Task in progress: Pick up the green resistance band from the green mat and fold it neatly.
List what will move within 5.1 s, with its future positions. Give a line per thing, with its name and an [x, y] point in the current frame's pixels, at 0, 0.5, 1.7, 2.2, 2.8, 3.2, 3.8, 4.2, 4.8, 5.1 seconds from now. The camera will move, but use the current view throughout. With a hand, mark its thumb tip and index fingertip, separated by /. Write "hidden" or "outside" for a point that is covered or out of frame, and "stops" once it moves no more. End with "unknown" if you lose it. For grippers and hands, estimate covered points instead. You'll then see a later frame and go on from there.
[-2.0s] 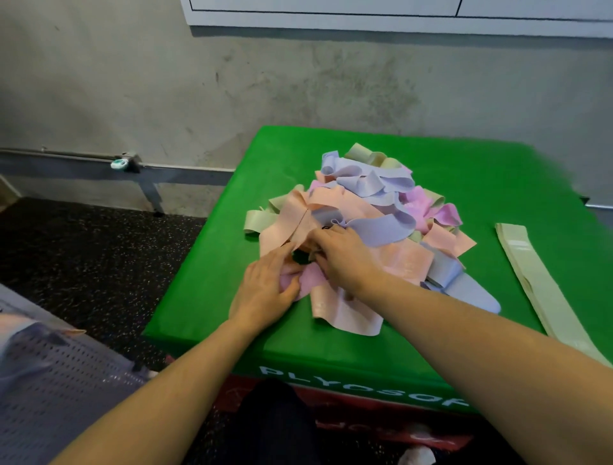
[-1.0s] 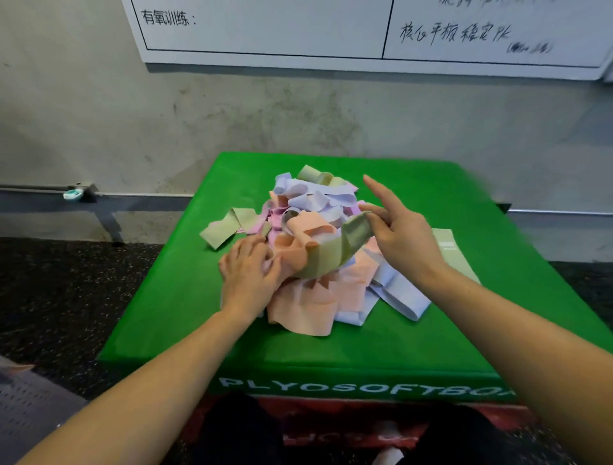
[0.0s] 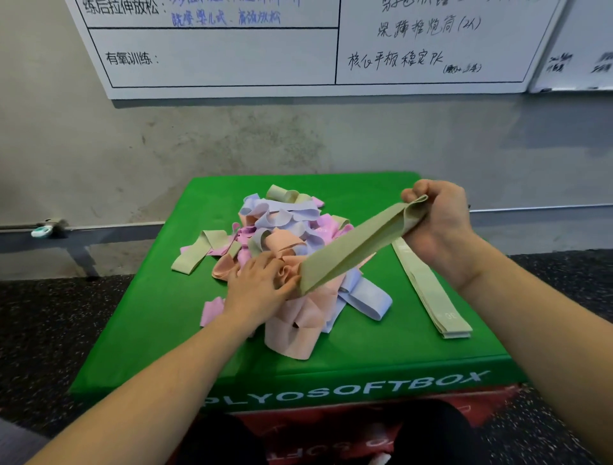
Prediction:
green resistance band: [359, 244] [445, 260] [385, 277] [414, 277] [426, 250] [424, 256] [426, 275] [421, 285] stops
left hand: [297, 274]/[286, 262] [327, 298]/[307, 265] [383, 216]/[407, 227] [421, 235]/[432, 227] [422, 201]/[422, 198] [401, 213]/[399, 209] [409, 232]/[402, 225] [401, 243]/[397, 225] [416, 244]/[404, 228] [425, 250]/[405, 227]
right hand: [412, 200]/[422, 196] [446, 200]/[454, 194] [400, 234]/[401, 230] [437, 226]/[450, 234] [450, 283]/[449, 290] [468, 297]/[468, 297] [462, 318]/[456, 310] [468, 330]/[456, 325] [455, 338]/[452, 330] [454, 340]/[446, 327]

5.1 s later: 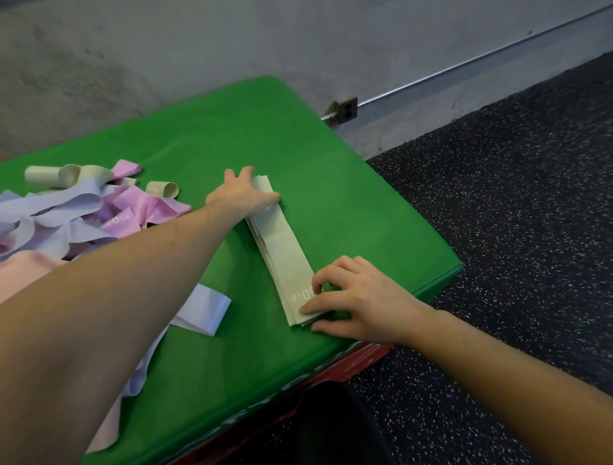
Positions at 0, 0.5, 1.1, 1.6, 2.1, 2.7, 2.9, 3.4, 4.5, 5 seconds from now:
green resistance band: [283, 251] [281, 249] [295, 237] stops
green resistance band: outside outside outside outside outside outside outside [39, 263] [110, 300] [75, 374]
left hand: [280, 193]/[251, 166] [253, 187]/[238, 165] [25, 321]/[39, 307] outside outside outside [40, 368]/outside [62, 367]/[34, 346] [18, 340]/[62, 321] outside/[50, 310]
right hand: [314, 324]/[304, 307] [303, 310]/[298, 294] [166, 351]/[151, 335] outside [5, 365]/[11, 348] outside outside [80, 217]/[56, 220] [38, 187]/[45, 197] outside

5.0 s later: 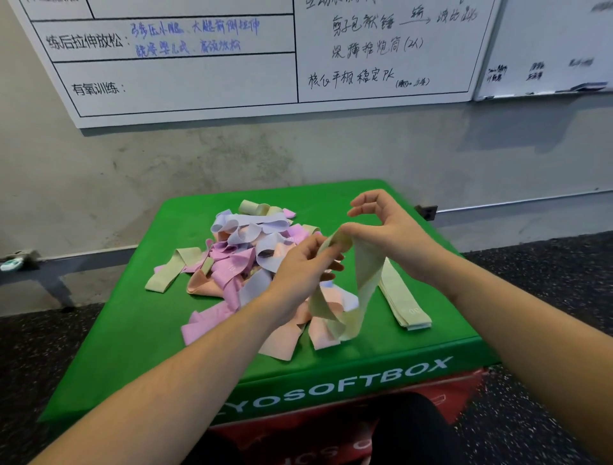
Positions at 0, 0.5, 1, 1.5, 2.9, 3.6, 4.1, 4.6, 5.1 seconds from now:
green resistance band: [352, 276] [348, 283] [373, 277] [378, 279] [378, 263] [398, 258] [395, 271] [391, 280] [388, 284]
left hand: [340, 241]/[340, 252] [326, 226]/[336, 230] [333, 226]/[348, 228] [352, 230]/[378, 235] [357, 216]/[359, 212] [368, 219]/[368, 217] [375, 233]/[371, 226] [369, 242]/[365, 234] [367, 240]/[363, 231]
right hand: [340, 226]/[351, 206] [361, 240]/[360, 229] [379, 223]/[374, 222] [383, 220]/[378, 220] [393, 288]/[392, 286] [438, 316]/[419, 292] [420, 308]/[410, 303] [421, 315]/[410, 305] [418, 327]/[411, 318]

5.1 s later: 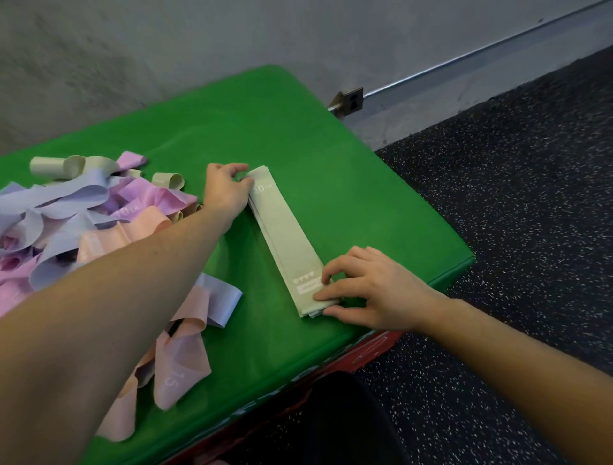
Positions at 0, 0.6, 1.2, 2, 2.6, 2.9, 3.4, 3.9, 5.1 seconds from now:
green resistance band: [287, 242] [264, 234] stops
green resistance band: hidden hidden [23, 398] outside outside outside outside [65, 256] [83, 269]
left hand: [251, 176]/[245, 163] [203, 191]/[209, 185] outside outside/[24, 372] [7, 404]/outside [11, 360]/outside outside/[8, 271] [78, 286]/[63, 245] [85, 283]/[89, 257]
right hand: [326, 309]/[317, 295] [293, 300]/[283, 292] [131, 379]/[109, 378] [38, 372]/[61, 355] outside outside [30, 208]/[42, 220] [107, 218]/[81, 222] [109, 209]/[134, 238]

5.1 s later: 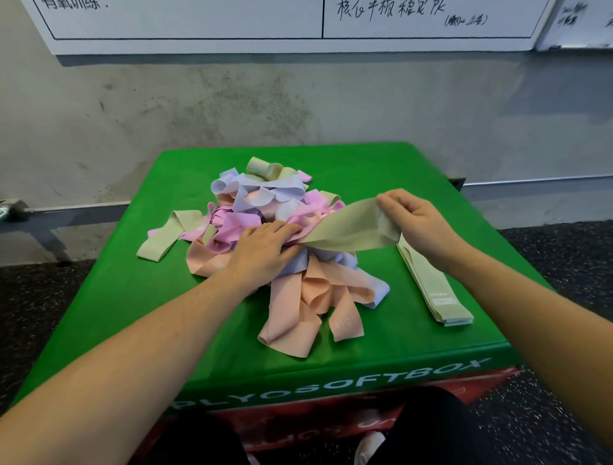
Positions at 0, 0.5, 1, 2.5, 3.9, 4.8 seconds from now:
green resistance band: [351, 228] [362, 230] [369, 233] [440, 314] [467, 314] [456, 260]
left hand: [300, 242]/[299, 228] [302, 246]/[297, 226] [293, 245]/[275, 245] [428, 242]/[415, 238] [457, 246]/[451, 240] [444, 208]/[448, 195]
right hand: [376, 200]/[381, 221] [397, 201]/[410, 183] [404, 208]/[447, 201] [452, 227]/[445, 212] [501, 232]/[498, 222] [462, 297]/[455, 289]

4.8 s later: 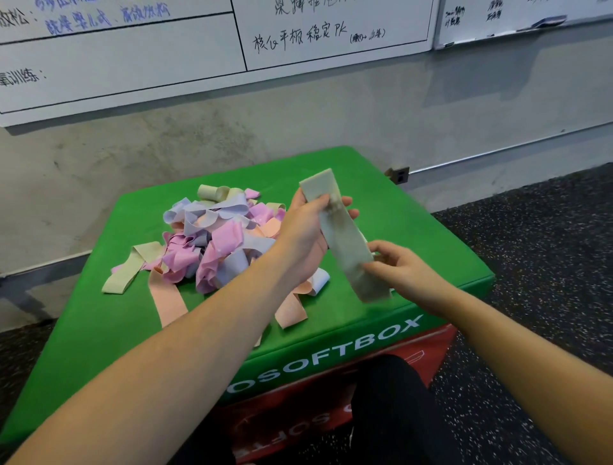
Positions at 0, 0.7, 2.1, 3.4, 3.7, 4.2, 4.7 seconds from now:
green resistance band: [343, 236] [359, 233] [359, 250] [351, 242] stops
left hand: [329, 198]/[330, 187] [326, 185]/[325, 182] [338, 209]/[335, 206] [314, 220]/[314, 213] [260, 247]/[265, 241] [168, 298]/[172, 287] [155, 285]/[154, 281]
right hand: [359, 264]/[353, 260] [391, 266]/[391, 262] [385, 278]/[378, 276] [362, 271]/[360, 264] [325, 276]/[322, 270] [234, 286]/[227, 280] [167, 266]/[161, 266]

